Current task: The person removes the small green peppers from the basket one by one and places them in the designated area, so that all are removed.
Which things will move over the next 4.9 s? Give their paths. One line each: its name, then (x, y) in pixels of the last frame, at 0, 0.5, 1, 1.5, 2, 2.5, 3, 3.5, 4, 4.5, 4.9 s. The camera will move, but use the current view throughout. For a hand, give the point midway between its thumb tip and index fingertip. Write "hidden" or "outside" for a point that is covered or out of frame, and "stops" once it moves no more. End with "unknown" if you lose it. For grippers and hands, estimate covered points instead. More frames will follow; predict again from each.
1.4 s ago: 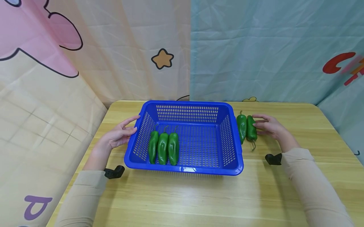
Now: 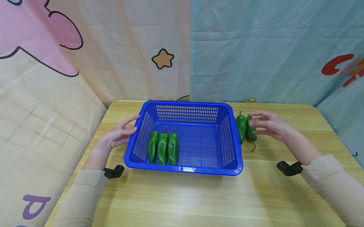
right hand: (250, 120) (239, 119) (223, 121) (205, 121) (190, 126) (179, 132) (174, 139) (172, 140) (168, 140) stops

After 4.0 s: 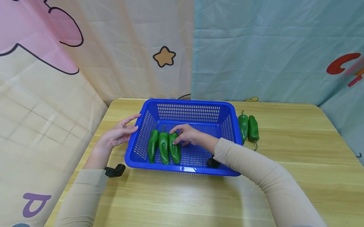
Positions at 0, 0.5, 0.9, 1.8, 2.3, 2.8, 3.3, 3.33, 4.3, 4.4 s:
small green pepper: (175, 147) (176, 146) (176, 145) (176, 142) (176, 138) (179, 135) (182, 135) (183, 135) (194, 136) (196, 135)
right hand: (169, 140) (169, 140) (170, 138) (170, 134) (171, 130) (174, 125) (178, 125) (178, 125) (190, 125) (191, 124)

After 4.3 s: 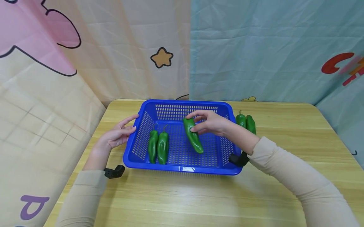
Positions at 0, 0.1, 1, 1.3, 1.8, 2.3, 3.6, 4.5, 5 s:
small green pepper: (192, 136) (193, 134) (205, 128) (209, 126) (217, 124) (225, 123) (244, 122) (251, 125) (256, 127)
right hand: (188, 125) (189, 124) (201, 117) (205, 115) (213, 112) (222, 112) (242, 110) (252, 114) (257, 117)

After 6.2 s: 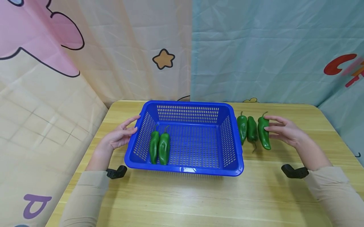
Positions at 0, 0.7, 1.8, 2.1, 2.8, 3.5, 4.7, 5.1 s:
right hand: (266, 123) (269, 128) (262, 128) (262, 128) (260, 124) (260, 122) (263, 112) (258, 108)

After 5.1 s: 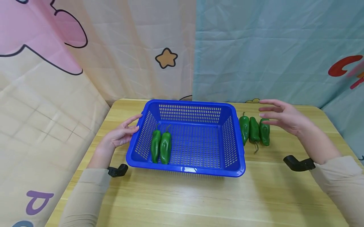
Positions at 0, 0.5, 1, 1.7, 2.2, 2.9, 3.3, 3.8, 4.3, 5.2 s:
right hand: (261, 109) (247, 113) (229, 114) (202, 120) (185, 127) (173, 136) (168, 138) (165, 139) (163, 139) (161, 142)

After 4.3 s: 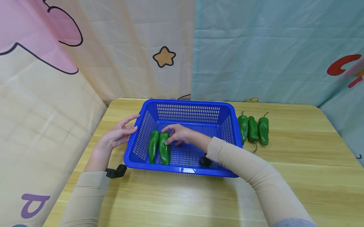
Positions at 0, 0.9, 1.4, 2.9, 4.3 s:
small green pepper: (164, 148) (166, 149) (166, 148) (166, 143) (170, 136)
right hand: (161, 139) (159, 142) (160, 140) (161, 135) (165, 126)

